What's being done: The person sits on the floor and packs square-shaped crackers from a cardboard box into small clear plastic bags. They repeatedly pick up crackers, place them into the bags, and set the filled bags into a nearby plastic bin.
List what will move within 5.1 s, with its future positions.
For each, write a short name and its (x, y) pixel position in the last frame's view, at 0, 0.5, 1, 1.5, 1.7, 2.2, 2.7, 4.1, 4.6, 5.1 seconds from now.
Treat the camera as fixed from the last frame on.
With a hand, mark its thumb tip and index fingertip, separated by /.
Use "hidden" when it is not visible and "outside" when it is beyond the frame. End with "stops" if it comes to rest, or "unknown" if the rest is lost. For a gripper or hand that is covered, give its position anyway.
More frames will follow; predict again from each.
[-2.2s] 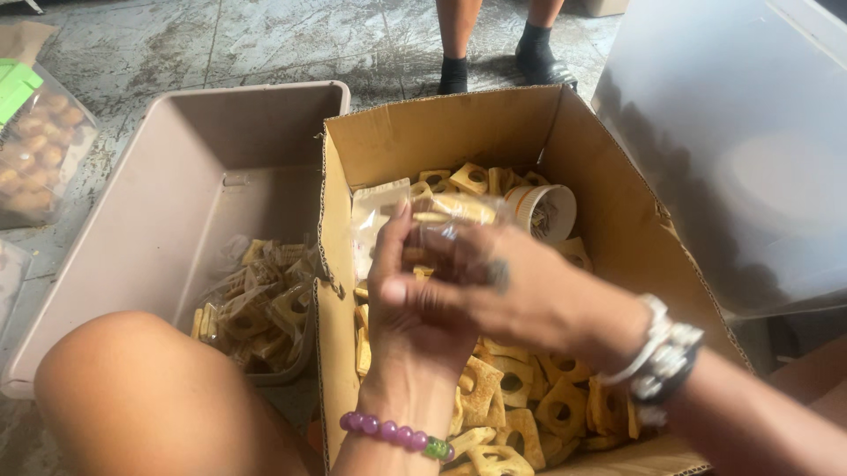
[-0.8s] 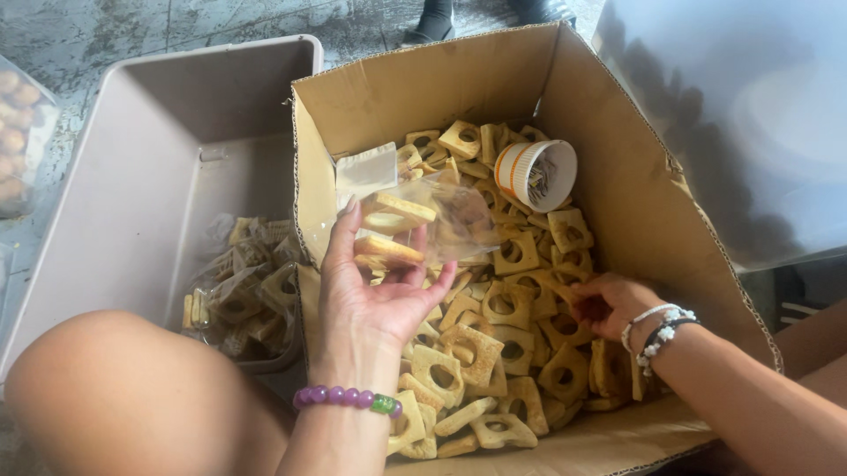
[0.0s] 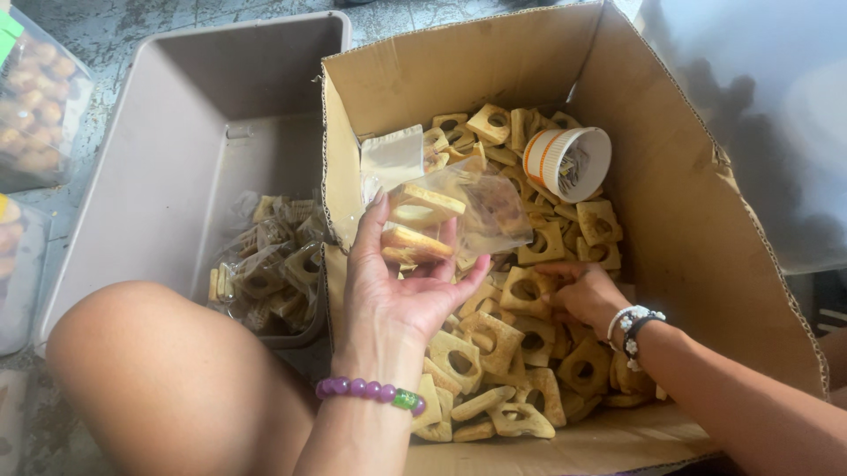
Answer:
clear plastic bag of crackers: (443, 218) (437, 210) (429, 174) (452, 159) (456, 160) (483, 182) (455, 271) (470, 240) (486, 237) (499, 243)
small stack of square crackers: (527, 291) (531, 297) (530, 99) (474, 158) (464, 163) (480, 181) hidden hidden hidden hidden
left hand: (382, 196)/(399, 211) (377, 190)/(411, 207) (371, 161)/(423, 173) (384, 131)/(410, 154) (384, 127)/(417, 140) (444, 138)/(474, 169) (410, 231)/(435, 243) (392, 209)/(432, 218) (427, 207)/(471, 226) (446, 205)/(478, 223)
right hand: (542, 299)/(534, 270) (544, 308)/(545, 273) (574, 127)/(597, 23) (543, 173)/(530, 103) (517, 192)/(503, 137) (534, 195)/(526, 152) (584, 180)/(577, 163) (575, 182)/(580, 178) (525, 206)/(522, 189) (548, 248)/(521, 210)

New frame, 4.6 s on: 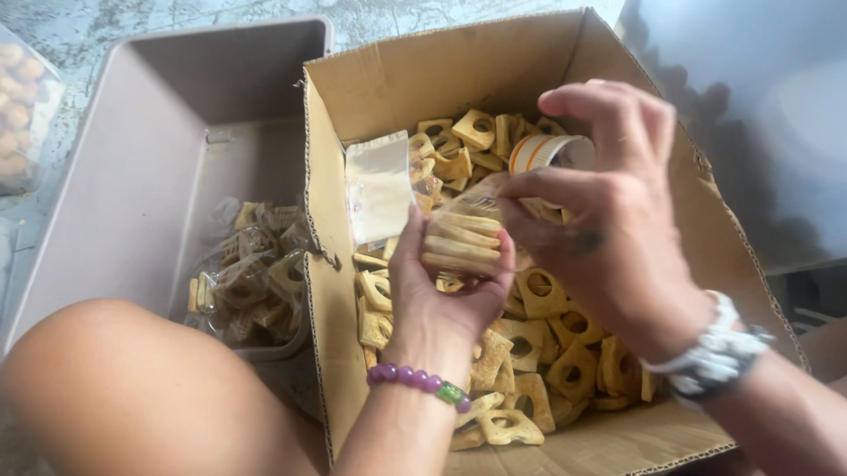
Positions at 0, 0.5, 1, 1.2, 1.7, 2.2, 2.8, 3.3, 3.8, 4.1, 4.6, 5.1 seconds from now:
clear plastic bag of crackers: (467, 238) (481, 244) (275, 179) (211, 230) (186, 295) stops
empty clear plastic bag: hidden hidden hidden (369, 175) (369, 175) (409, 137) (432, 87) (453, 78) (512, 149) (506, 181) (502, 157) (542, 183)
left hand: (409, 211)/(453, 229) (427, 208)/(459, 226) (198, 131)/(240, 149) (147, 209)/(186, 224) (385, 190)/(360, 169) (412, 152)/(406, 150) (405, 105)/(405, 95) (437, 85)/(437, 82) (483, 140)/(483, 118) (524, 117)/(523, 132) (494, 132)/(491, 165) (494, 222)/(479, 224)
right hand: (506, 209)/(503, 193) (529, 251)/(502, 213) (539, 221)/(503, 201) (533, 266)/(515, 243) (517, 263)/(501, 251) (472, 163)/(467, 197) (494, 108)/(486, 130) (521, 88)/(511, 94) (518, 103)/(501, 98) (524, 96)/(518, 109) (554, 115)/(543, 103) (652, 97)/(588, 131)

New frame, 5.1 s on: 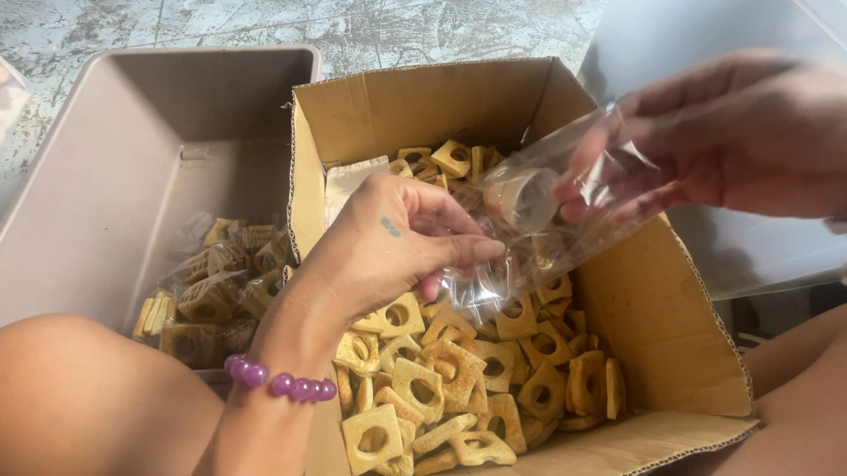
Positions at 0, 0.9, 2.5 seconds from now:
empty clear plastic bag: (543, 218) (459, 182) hidden
left hand: (494, 251)/(477, 253) (385, 152)/(409, 144) unknown
right hand: (640, 147)/(582, 173) (536, 203)/(511, 193) (452, 263)/(443, 241)

